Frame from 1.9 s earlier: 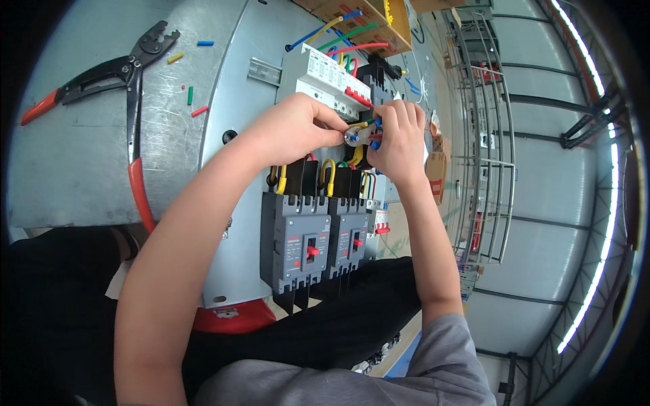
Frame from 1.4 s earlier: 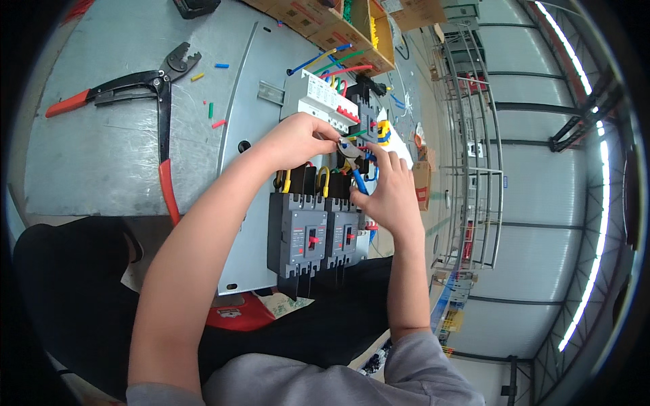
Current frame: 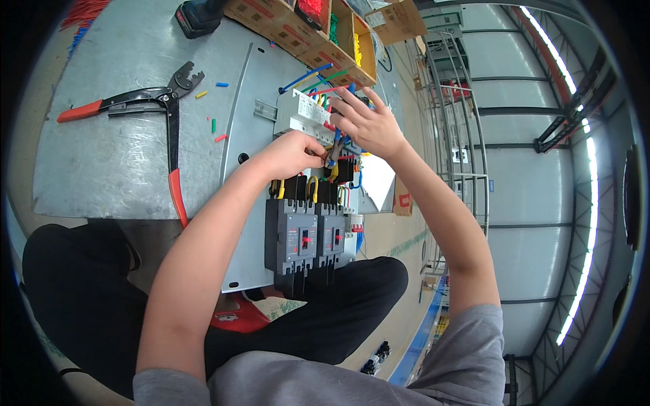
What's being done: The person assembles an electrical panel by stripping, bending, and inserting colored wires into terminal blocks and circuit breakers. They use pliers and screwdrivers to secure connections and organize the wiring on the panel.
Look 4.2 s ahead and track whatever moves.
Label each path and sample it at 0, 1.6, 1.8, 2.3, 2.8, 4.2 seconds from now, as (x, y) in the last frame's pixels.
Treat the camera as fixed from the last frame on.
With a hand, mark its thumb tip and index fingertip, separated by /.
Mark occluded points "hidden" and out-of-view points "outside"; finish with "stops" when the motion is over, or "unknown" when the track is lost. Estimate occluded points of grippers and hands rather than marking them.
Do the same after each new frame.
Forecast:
blue-handled pliers: (338, 140) (349, 152) (347, 152) (344, 153) (344, 151) (350, 154)
left hand: (319, 166)/(323, 160) (323, 161)/(330, 156) (323, 163)/(330, 159) (321, 159)/(332, 154) (323, 159)/(334, 150) (320, 163)/(317, 158)
right hand: (348, 123)/(339, 116) (342, 160)/(352, 131) (341, 162)/(350, 131) (339, 161)/(346, 132) (338, 157)/(349, 124) (345, 165)/(356, 136)

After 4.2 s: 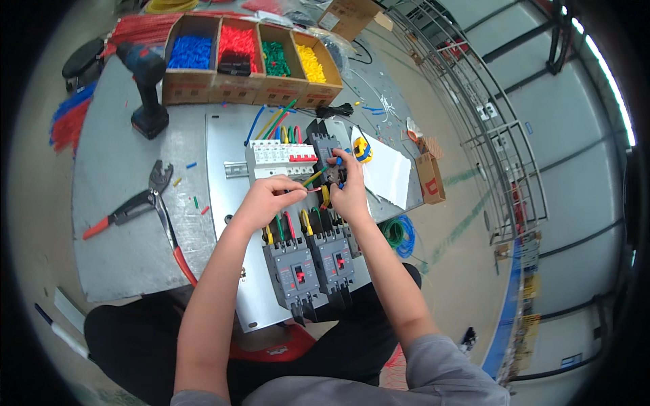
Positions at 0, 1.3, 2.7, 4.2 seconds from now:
blue-handled pliers: (336, 173) (408, 187) (416, 189) (416, 189)
left hand: (304, 196)/(303, 191) (224, 196)/(216, 195) (225, 252)/(235, 244) (274, 283)/(257, 279)
right hand: (339, 185)/(336, 152) (379, 180)/(378, 186) (327, 298)/(323, 290) (382, 255)/(372, 248)

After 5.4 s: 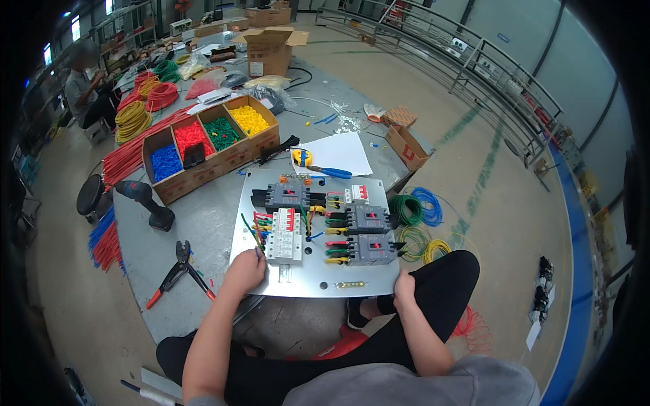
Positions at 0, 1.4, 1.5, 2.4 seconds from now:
metal electrical panel with circuit breakers: (313, 231) (312, 222) (320, 220) (326, 214)
left hand: (264, 258)/(260, 261) (290, 263)/(285, 264) (296, 261)/(291, 262) (303, 256)/(297, 257)
right hand: (401, 268)/(393, 275) (405, 233)/(388, 222) (415, 227)/(397, 213) (402, 239)/(402, 237)

